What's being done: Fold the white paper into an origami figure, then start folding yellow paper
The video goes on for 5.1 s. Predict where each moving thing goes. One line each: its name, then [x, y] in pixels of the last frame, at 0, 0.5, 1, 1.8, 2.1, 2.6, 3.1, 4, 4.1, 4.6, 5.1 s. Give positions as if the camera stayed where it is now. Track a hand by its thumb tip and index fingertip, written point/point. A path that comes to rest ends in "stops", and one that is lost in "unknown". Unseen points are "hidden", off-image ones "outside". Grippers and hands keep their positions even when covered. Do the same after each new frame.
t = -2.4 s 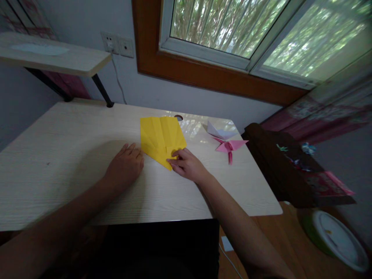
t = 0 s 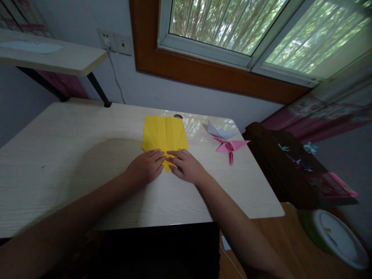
yellow origami paper: [165, 139] [164, 139] [164, 139] [164, 138] [164, 138] [164, 139] [164, 139] [162, 138] [160, 137] [154, 137] [139, 137]
left hand: [163, 165]/[167, 158] [160, 174]/[164, 160] [158, 178]/[165, 171] [154, 175]/[163, 170] [159, 177]/[166, 173] [154, 172]/[161, 168] [142, 161]/[149, 156] [123, 136]/[128, 131] [119, 123]/[122, 120] [133, 106]/[139, 107] [129, 146]/[136, 141]
right hand: [171, 167]/[166, 162] [172, 167]/[167, 163] [171, 167]/[167, 163] [171, 167]/[166, 163] [171, 167]/[166, 163] [171, 167]/[167, 163] [172, 167]/[167, 163] [168, 167]/[163, 162] [165, 167]/[160, 162] [158, 165]/[152, 160] [137, 168]/[132, 162]

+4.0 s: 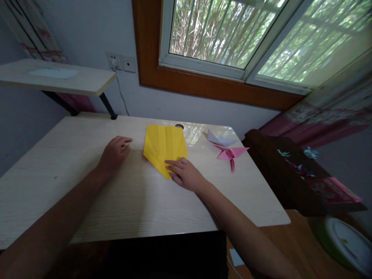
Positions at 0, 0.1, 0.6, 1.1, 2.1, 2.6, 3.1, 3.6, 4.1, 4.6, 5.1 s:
yellow origami paper: [165, 147] [163, 147] [157, 147] [143, 147] [146, 146] [147, 145] [150, 144] stops
left hand: [129, 146]/[134, 141] [125, 134]/[128, 131] [138, 118]/[144, 119] [134, 156]/[141, 151] [123, 149]/[125, 136] [124, 144]/[128, 139] [133, 160]/[142, 159] [135, 166]/[147, 166] [139, 170]/[148, 163] stops
right hand: [172, 175]/[167, 171] [169, 175]/[164, 170] [162, 174]/[156, 169] [143, 177]/[138, 172] [150, 169]/[143, 166] [151, 169]/[144, 165] [152, 168]/[147, 164] [166, 163]/[156, 158] [165, 163]/[156, 160] [166, 162]/[157, 158] [167, 159]/[162, 157]

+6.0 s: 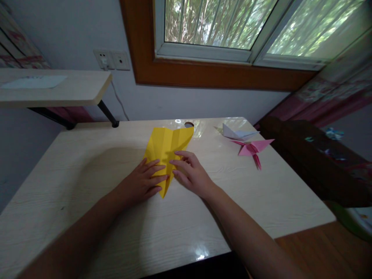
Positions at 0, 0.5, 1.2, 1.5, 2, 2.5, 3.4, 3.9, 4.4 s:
left hand: [159, 188]/[167, 179] [160, 190]/[166, 189] [159, 189]/[169, 189] [159, 193]/[168, 192] [160, 200]/[172, 195] [159, 200]/[170, 195] [160, 196]/[172, 195] [158, 199]/[172, 196] [162, 200]/[174, 191]
right hand: [177, 172]/[170, 164] [172, 176]/[167, 166] [175, 180]/[168, 178] [175, 179]/[171, 181] [178, 173]/[173, 170] [176, 174]/[171, 169] [174, 175]/[171, 166] [175, 174]/[172, 166] [179, 169]/[173, 166]

